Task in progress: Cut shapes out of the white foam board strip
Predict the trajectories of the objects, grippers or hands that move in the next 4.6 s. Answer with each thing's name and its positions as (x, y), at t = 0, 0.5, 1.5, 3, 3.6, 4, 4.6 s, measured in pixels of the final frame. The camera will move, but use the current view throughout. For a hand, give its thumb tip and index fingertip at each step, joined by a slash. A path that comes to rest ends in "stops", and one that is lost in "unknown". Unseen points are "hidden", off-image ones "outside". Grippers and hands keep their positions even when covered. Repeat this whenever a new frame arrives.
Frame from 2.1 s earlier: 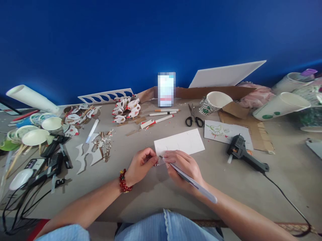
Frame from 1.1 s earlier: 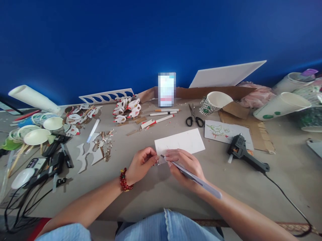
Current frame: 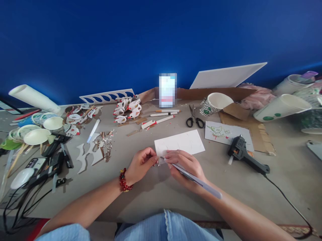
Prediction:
white foam board strip: (180, 145) (179, 144) (174, 181) (152, 182) stops
lavender craft knife: (194, 177) (190, 179) (199, 169) (195, 165) (194, 166) (193, 167) (192, 171)
left hand: (159, 156)/(155, 161) (160, 157)/(155, 162) (151, 147)/(156, 146) (161, 153)/(162, 144) (161, 155)/(163, 148) (161, 155)/(162, 149) (162, 156)/(162, 151)
right hand: (172, 166)/(167, 165) (170, 165)/(164, 166) (176, 159)/(171, 156) (173, 158)/(169, 156) (173, 160)/(168, 158) (173, 160)/(168, 158) (171, 161)/(166, 160)

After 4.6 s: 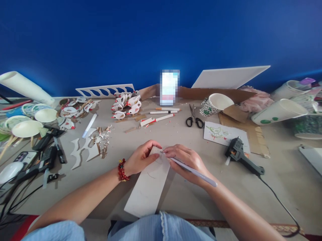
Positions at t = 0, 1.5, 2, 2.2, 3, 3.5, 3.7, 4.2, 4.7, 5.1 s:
white foam board strip: (149, 182) (149, 186) stops
lavender craft knife: (191, 170) (196, 170) (199, 169) (200, 169) (197, 170) (194, 172) (193, 172) (190, 174) (204, 172) (200, 171)
left hand: (161, 154)/(161, 149) (161, 159)/(162, 154) (160, 157)/(161, 153) (161, 157)/(161, 153) (161, 158)/(160, 154) (161, 159)/(161, 153) (161, 159)/(162, 153) stops
right hand: (170, 160)/(165, 159) (174, 164)/(169, 162) (174, 162)/(169, 162) (175, 164)/(170, 163) (174, 164)/(169, 164) (172, 163)/(167, 165) (171, 164)/(168, 166) (170, 163)/(166, 167) (177, 165)/(173, 166) (176, 165)/(171, 166)

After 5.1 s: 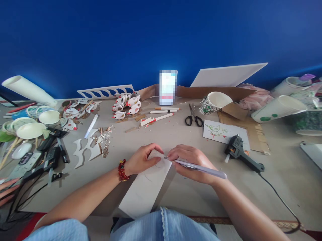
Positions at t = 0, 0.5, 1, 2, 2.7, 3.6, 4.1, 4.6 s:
lavender craft knife: (198, 167) (194, 171) (193, 170) (201, 169) (196, 171) (205, 172) (202, 171) (202, 172)
right hand: (175, 162)/(170, 163) (174, 163)/(168, 165) (172, 162)/(167, 166) (176, 165)/(171, 168) (172, 165)/(168, 168) (178, 166)/(172, 169) stops

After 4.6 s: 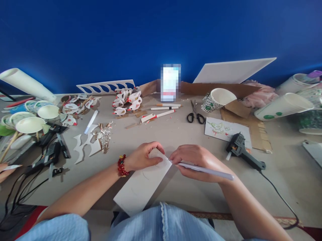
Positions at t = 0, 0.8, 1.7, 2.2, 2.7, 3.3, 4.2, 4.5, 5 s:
white foam board strip: (144, 181) (143, 182) (143, 183) (143, 182) (152, 172) (168, 176) (176, 177) (177, 175) (177, 173)
lavender craft knife: (204, 169) (202, 170) (199, 171) (208, 168) (192, 163) (200, 162) (203, 165) (203, 162) (204, 160)
left hand: (162, 159)/(163, 154) (163, 160)/(163, 155) (165, 162)/(164, 156) (164, 161)/(162, 155) (156, 145)/(151, 140) (158, 147)/(155, 140) (162, 149)/(161, 147) (159, 145)/(153, 150) (156, 141)/(153, 148)
right hand: (178, 164)/(174, 167) (178, 164)/(174, 167) (177, 166)/(174, 170) (181, 158)/(177, 161) (169, 151)/(170, 156) (172, 148)/(172, 153) (174, 148)/(173, 154) (175, 145)/(178, 152) (176, 144)/(178, 151)

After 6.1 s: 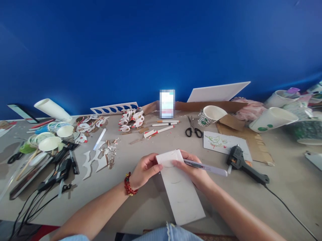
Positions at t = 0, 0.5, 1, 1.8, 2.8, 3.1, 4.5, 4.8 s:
white foam board strip: (179, 187) (178, 186) (176, 189) (174, 190) (173, 192) (173, 192) (176, 190) (177, 191)
lavender craft knife: (205, 167) (205, 167) (201, 170) (199, 173) stops
left hand: (162, 164)/(162, 164) (159, 161)/(160, 163) (158, 158)/(159, 163) (160, 158)/(160, 163) (164, 163)/(160, 164) (164, 163)/(160, 165) (164, 164)/(165, 161) (164, 160)/(164, 162)
right hand: (173, 162)/(170, 163) (173, 162)/(170, 163) (171, 163)/(170, 166) (169, 166)/(171, 169) stops

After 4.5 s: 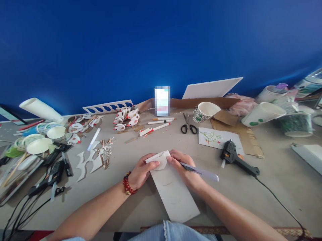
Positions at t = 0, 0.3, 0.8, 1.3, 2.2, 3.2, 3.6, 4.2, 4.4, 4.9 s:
white foam board strip: (172, 187) (172, 188) (172, 189) (174, 190) (172, 185) (167, 180) (164, 174) (167, 181) (166, 176) (145, 162)
lavender craft knife: (198, 171) (196, 171) (196, 170) (197, 171) (194, 165) (192, 164) (178, 159) stops
left hand: (159, 162)/(161, 159) (159, 158)/(160, 159) (160, 156)/(160, 158) (160, 157)/(159, 158) (161, 158)/(156, 158) (153, 150)/(151, 150) (150, 147)/(148, 145) (158, 152)/(157, 150) (156, 149)/(155, 147) (139, 139)/(137, 135)
right hand: (168, 156)/(169, 166) (166, 157)/(168, 167) (167, 158)/(167, 167) (167, 158)/(167, 167) (166, 159)/(165, 161) (171, 152)/(165, 152) (182, 148)/(170, 141) (173, 147)/(166, 146) (169, 151)/(167, 147) (177, 144)/(176, 145)

